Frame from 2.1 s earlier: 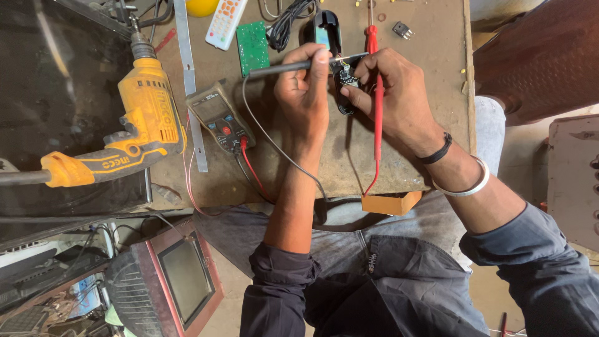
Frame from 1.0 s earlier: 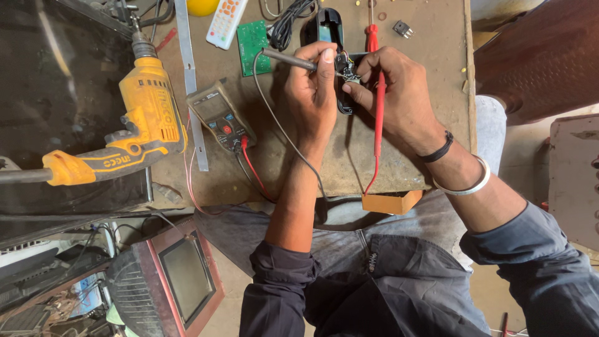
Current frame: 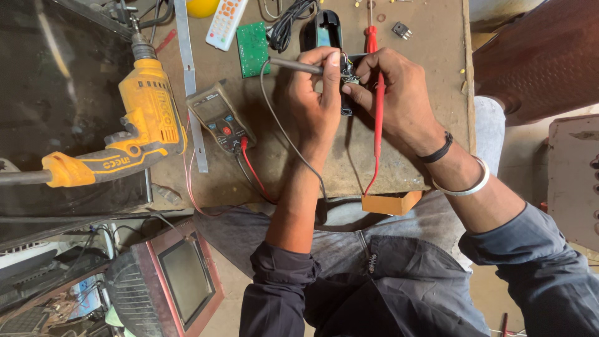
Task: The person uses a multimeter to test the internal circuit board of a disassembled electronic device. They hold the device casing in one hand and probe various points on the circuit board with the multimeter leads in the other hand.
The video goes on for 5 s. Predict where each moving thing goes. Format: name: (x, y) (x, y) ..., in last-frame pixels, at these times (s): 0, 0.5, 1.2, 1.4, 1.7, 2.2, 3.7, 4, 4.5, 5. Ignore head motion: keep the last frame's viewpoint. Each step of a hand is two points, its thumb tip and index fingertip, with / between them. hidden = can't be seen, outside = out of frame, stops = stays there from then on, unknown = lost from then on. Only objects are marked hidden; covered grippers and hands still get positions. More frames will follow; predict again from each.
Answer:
black multimeter probe: (299, 66) (299, 75) (291, 56) (286, 54) (289, 52) (289, 51) (289, 51) (291, 49) stops
red multimeter probe: (379, 112) (379, 110) (378, 111) (379, 111) (379, 110) (382, 110) (442, 58) (440, 59) (438, 62) (435, 65)
left hand: (335, 57)/(334, 51) (343, 61)/(335, 54) (336, 53)/(342, 61) (326, 54)/(332, 67) (329, 55)/(333, 64) (330, 53)/(333, 65) (331, 49)/(337, 59) stops
right hand: (345, 89)/(368, 76) (346, 88)/(367, 74) (345, 87)/(368, 75) (346, 88)/(367, 74) (345, 88)/(368, 75) (347, 83)/(368, 73) (398, 56)/(387, 65) (393, 57)/(383, 70) (393, 57)/(380, 69) (391, 58)/(373, 69)

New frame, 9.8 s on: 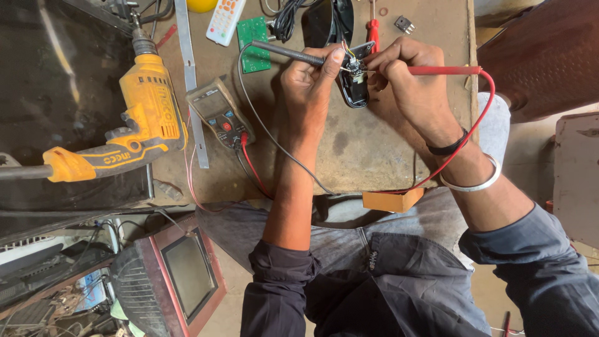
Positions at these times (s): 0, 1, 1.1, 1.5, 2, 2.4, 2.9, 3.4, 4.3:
black multimeter probe: (289, 53) (295, 60) (296, 60) (290, 75) (303, 78) (293, 73) (290, 62) (292, 61) (270, 65)
red multimeter probe: (434, 70) (429, 72) (431, 71) (404, 79) (418, 88) (413, 78) (421, 76) (424, 79) (392, 67)
black casing half with circuit board: (356, 77) (352, 78) (352, 77) (356, 87) (371, 92) (354, 82) (348, 80) (350, 81) (345, 75)
left hand: (337, 55)/(341, 51) (343, 62)/(343, 57) (343, 62)/(343, 57) (339, 73)/(334, 63) (353, 80)/(346, 74) (334, 71)/(333, 59) (337, 66)/(338, 61) (340, 63)/(342, 57) (321, 63)/(316, 63)
right hand: (394, 64)/(374, 66) (390, 65)/(372, 70) (388, 64)/(369, 67) (377, 73)/(369, 77) (388, 85)/(382, 89) (377, 76)/(368, 77) (381, 69)/(367, 73) (381, 70)/(366, 74) (361, 69)/(356, 73)

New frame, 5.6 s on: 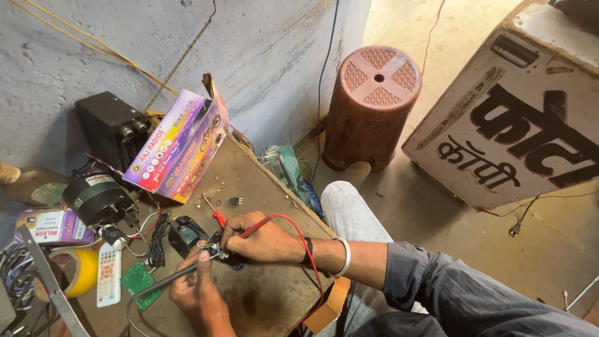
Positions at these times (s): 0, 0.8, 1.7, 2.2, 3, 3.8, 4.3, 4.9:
black multimeter probe: (167, 281) (172, 271) (160, 280) (154, 289) (157, 277) (155, 277) (155, 282) (151, 284)
red multimeter probe: (252, 229) (258, 218) (245, 228) (240, 232) (250, 218) stops
black casing half with circuit board: (224, 252) (230, 244) (215, 253) (211, 259) (209, 255) (209, 255) (208, 259) (206, 261)
left hand: (205, 254)/(203, 251) (209, 245)/(203, 237) (195, 254)/(191, 246) (191, 262)/(189, 256) (192, 254)/(191, 250) (191, 255)/(191, 249) stops
right hand: (229, 242)/(229, 249) (234, 232)/(231, 239) (221, 241)/(218, 247) (218, 247)/(213, 253) (227, 230)/(216, 242) (227, 225)/(218, 236) (225, 227)/(217, 238) (225, 229)/(218, 237)

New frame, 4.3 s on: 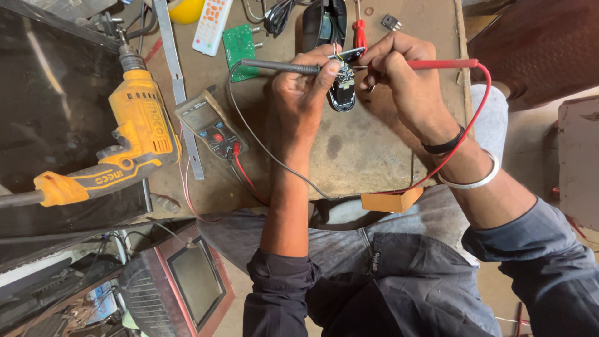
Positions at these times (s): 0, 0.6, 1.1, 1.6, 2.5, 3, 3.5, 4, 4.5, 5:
black multimeter probe: (281, 66) (278, 65) (273, 62) (274, 61) (285, 69) (284, 83) (297, 91) (299, 87) (306, 71) (304, 67)
red multimeter probe: (431, 64) (429, 63) (427, 65) (426, 62) (441, 66) (393, 73) (402, 77) (411, 75) (456, 65) (455, 55)
black casing half with circuit board: (343, 81) (340, 83) (334, 87) (338, 84) (354, 76) (348, 82) (357, 83) (361, 81) (366, 75) (362, 73)
left hand: (333, 67)/(334, 61) (332, 62)/(333, 57) (316, 56)/(324, 53) (321, 55)/(329, 50) (338, 63)/(334, 55) (334, 69)/(323, 65) (345, 73)/(338, 65) (348, 70)/(341, 65) (354, 61)/(351, 55) (354, 59)/(351, 54)
right hand: (386, 58)/(368, 64) (383, 61)/(370, 65) (379, 64)/(366, 68) (376, 63)/(363, 65) (386, 58)/(372, 60) (360, 66)/(353, 68) (369, 69)/(364, 72) (378, 61)/(371, 65) (402, 54)/(384, 61) (406, 46)/(384, 59)

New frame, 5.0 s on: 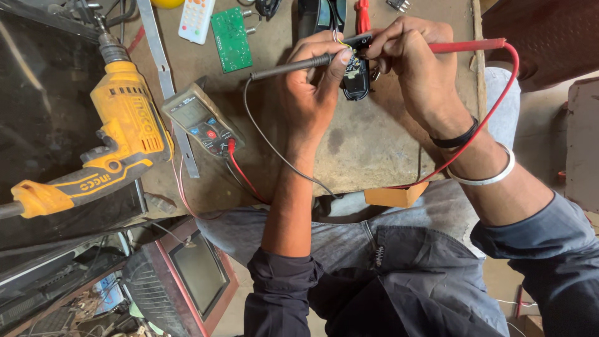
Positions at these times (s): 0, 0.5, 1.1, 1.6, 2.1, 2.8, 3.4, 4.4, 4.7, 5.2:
black multimeter probe: (293, 66) (300, 69) (302, 68) (301, 67) (300, 67) (292, 54) (295, 55) (290, 52) stops

